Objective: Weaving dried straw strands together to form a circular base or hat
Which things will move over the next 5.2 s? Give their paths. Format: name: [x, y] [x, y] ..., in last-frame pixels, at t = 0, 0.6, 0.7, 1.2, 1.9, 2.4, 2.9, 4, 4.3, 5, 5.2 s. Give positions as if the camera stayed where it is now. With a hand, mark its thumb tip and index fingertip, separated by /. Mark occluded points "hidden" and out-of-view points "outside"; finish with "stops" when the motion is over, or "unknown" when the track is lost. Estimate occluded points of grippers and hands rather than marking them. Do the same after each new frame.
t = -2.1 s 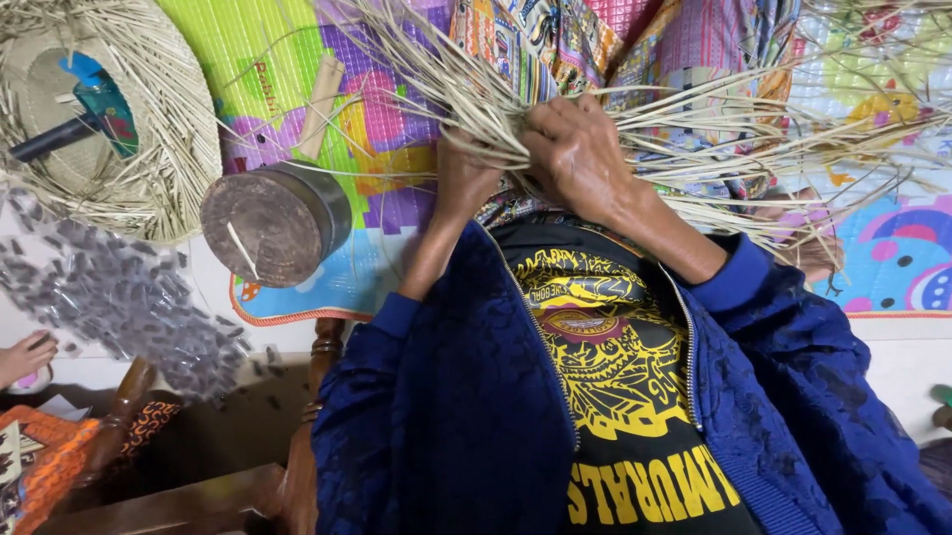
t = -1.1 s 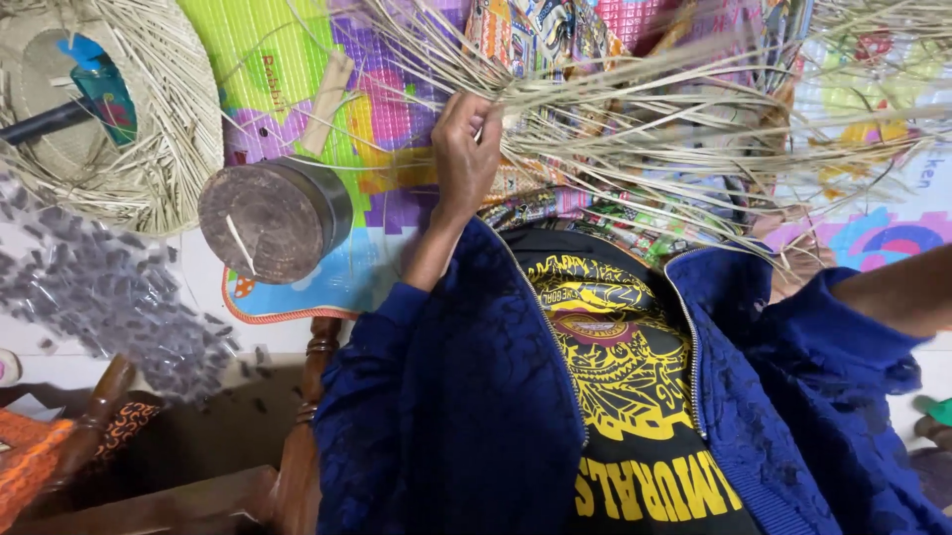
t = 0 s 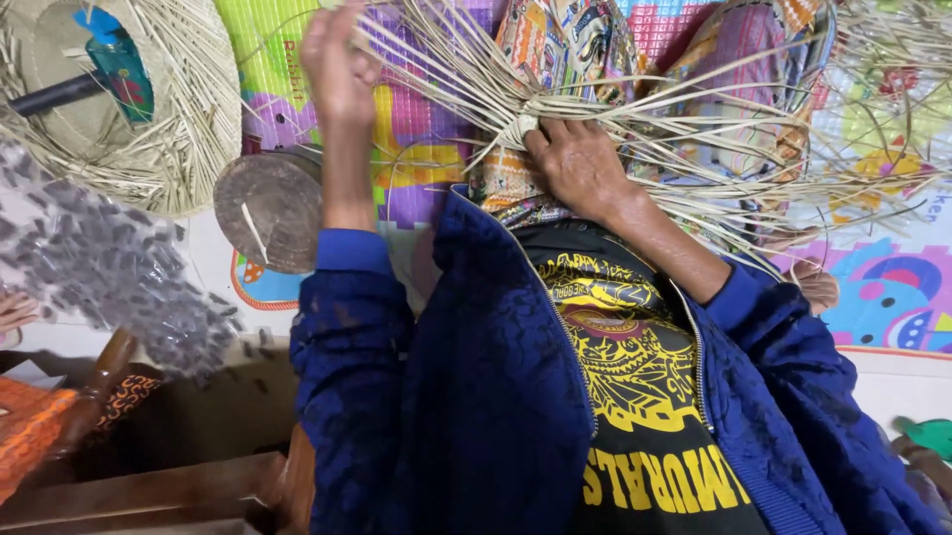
left hand: [353, 6]/[343, 8] [482, 151]/[481, 131] [482, 145]/[479, 127] [494, 117]/[495, 130] [507, 128]/[517, 120] [517, 146]/[516, 131] [519, 146]/[519, 134] [524, 144]/[525, 126] [521, 146]/[522, 128] [522, 146]/[525, 122] [519, 146]/[524, 120]
right hand: [540, 152]/[542, 137] [536, 146]/[535, 147] [539, 143]/[535, 146] [530, 161]/[545, 142] [536, 148]/[548, 143] [536, 159]/[551, 160] [534, 157]/[554, 156] [559, 139]/[558, 132] [558, 132]/[570, 115] [552, 126]/[553, 108] [560, 117]/[552, 94]

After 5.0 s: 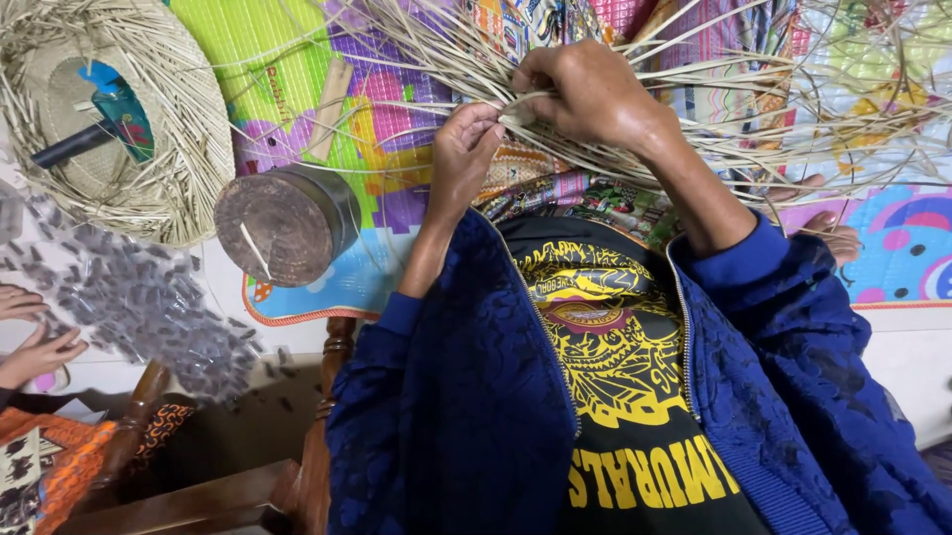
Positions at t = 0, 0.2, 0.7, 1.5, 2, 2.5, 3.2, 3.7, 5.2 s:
right hand: [530, 108]/[529, 90] [536, 98]/[525, 75] [535, 102]/[528, 82] [539, 108]/[536, 94] [542, 108]/[538, 95] [564, 101]/[555, 81] [542, 102]/[554, 106] [543, 104]/[538, 100] [544, 108]/[535, 103]

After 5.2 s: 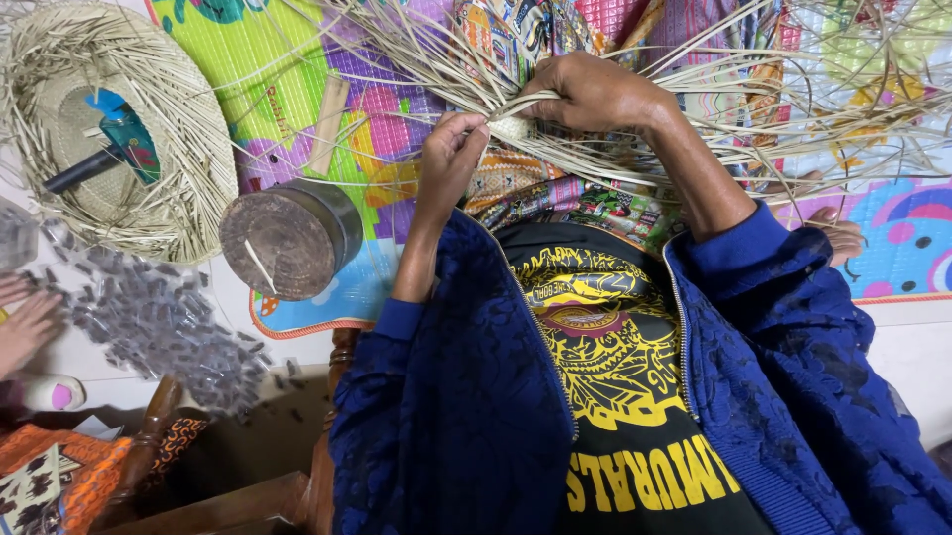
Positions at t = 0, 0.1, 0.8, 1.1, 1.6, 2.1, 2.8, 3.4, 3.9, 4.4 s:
left hand: [485, 133]/[490, 126] [486, 133]/[490, 126] [485, 133]/[490, 127] [485, 134]/[490, 126] [487, 136]/[490, 128] [484, 138]/[489, 130] [483, 138]/[488, 132] [476, 134]/[489, 128] [468, 122]/[470, 130] [477, 134]/[475, 140]
right hand: [534, 115]/[526, 110] [534, 116]/[525, 111] [540, 114]/[534, 110] [538, 116]/[526, 111] [533, 119]/[524, 116] [529, 126]/[521, 121] [511, 136]/[512, 136] [516, 136]/[496, 130] [522, 136]/[501, 130] [605, 148]/[586, 123]

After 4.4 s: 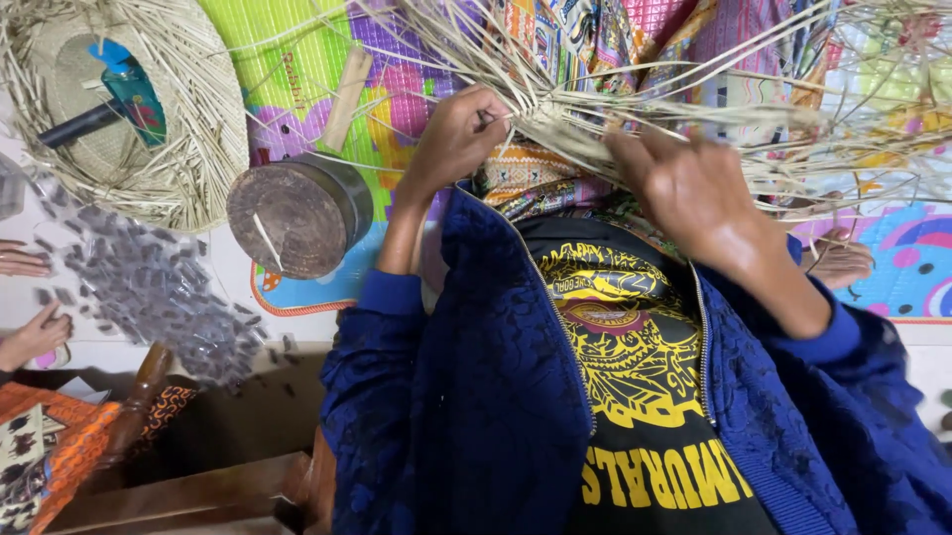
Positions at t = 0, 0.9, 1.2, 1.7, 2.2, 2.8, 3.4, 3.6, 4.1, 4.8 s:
straw weaving with long loose strands: [535, 113] [557, 122] [542, 101] [528, 87] [523, 93] [526, 93] [527, 86] [521, 86] [521, 102] [519, 110]
left hand: [505, 126]/[504, 132] [529, 133]/[522, 129] [514, 106]/[511, 120] [508, 100]/[519, 102] [523, 112]/[521, 103] [538, 106]/[525, 69] [509, 80]/[519, 81] [479, 99]/[480, 86] [497, 104]/[477, 90] [501, 116]/[500, 127]
right hand: [638, 152]/[621, 124] [567, 156]/[564, 133] [656, 175]/[652, 165] [789, 270]/[818, 191] [530, 95]/[533, 97] [545, 94]/[548, 97] [533, 81]/[535, 81] [533, 78]/[533, 85] [535, 90]/[534, 92] [535, 95]/[531, 95]

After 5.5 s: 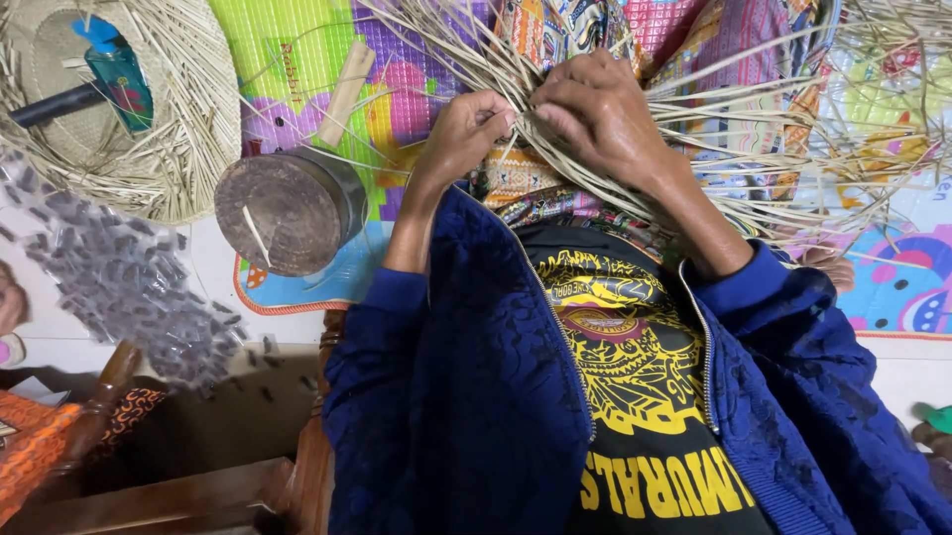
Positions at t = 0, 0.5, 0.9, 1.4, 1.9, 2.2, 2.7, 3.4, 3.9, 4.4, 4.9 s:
straw weaving with long loose strands: [528, 125] [528, 125] [530, 121] [529, 122] [527, 122] [526, 122] [524, 123] [533, 144] [528, 147] [520, 149] [520, 149]
left hand: [514, 119]/[510, 129] [513, 119]/[509, 131] [512, 121]/[510, 132] [512, 119]/[511, 128] [510, 118]/[511, 127] [511, 118]/[511, 127] [510, 118]/[510, 128] [501, 153]/[496, 154] [504, 156]/[499, 164] [499, 172]/[498, 171] [502, 169]/[501, 171]
right hand: [540, 111]/[542, 109] [549, 112]/[554, 122] [546, 102]/[551, 107] [545, 105]/[552, 108] [544, 110]/[554, 112] [545, 115]/[553, 112] [542, 118]/[548, 115] [546, 196]/[546, 176] [543, 129]/[544, 117] [537, 137]/[545, 130] [540, 139]/[544, 148]

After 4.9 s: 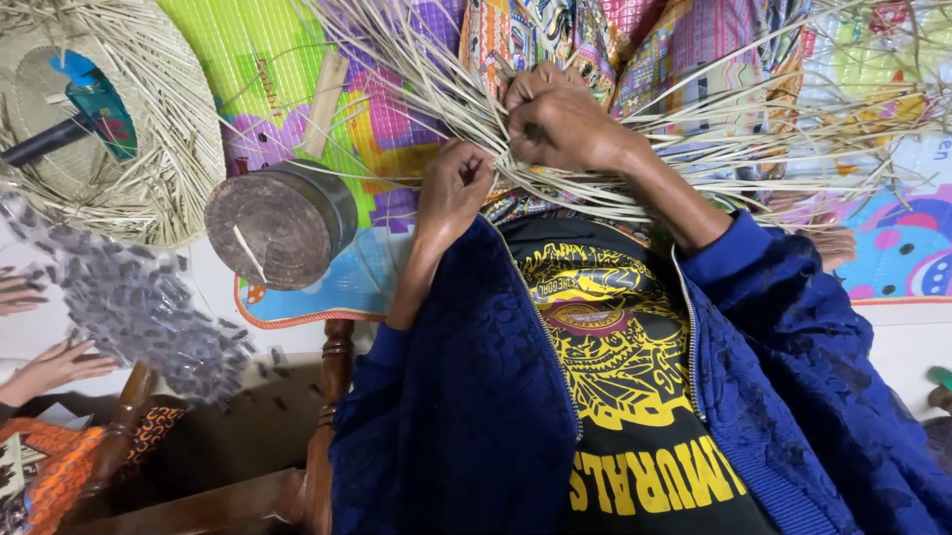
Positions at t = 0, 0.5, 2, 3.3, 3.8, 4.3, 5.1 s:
straw weaving with long loose strands: [506, 152] [513, 141] [522, 148] [516, 154] [513, 136] [521, 139] [530, 139]
left hand: [489, 173]/[488, 175] [499, 151]/[493, 162] [509, 155]/[505, 154] [515, 157]/[501, 151] [508, 152]/[505, 137] [508, 145]/[510, 145] [514, 151]/[511, 150]
right hand: [524, 140]/[530, 148] [522, 118]/[534, 118] [544, 131]/[544, 130] [501, 155]/[505, 152] [518, 134]/[517, 127] [527, 169]/[529, 160] [532, 168]/[563, 177]

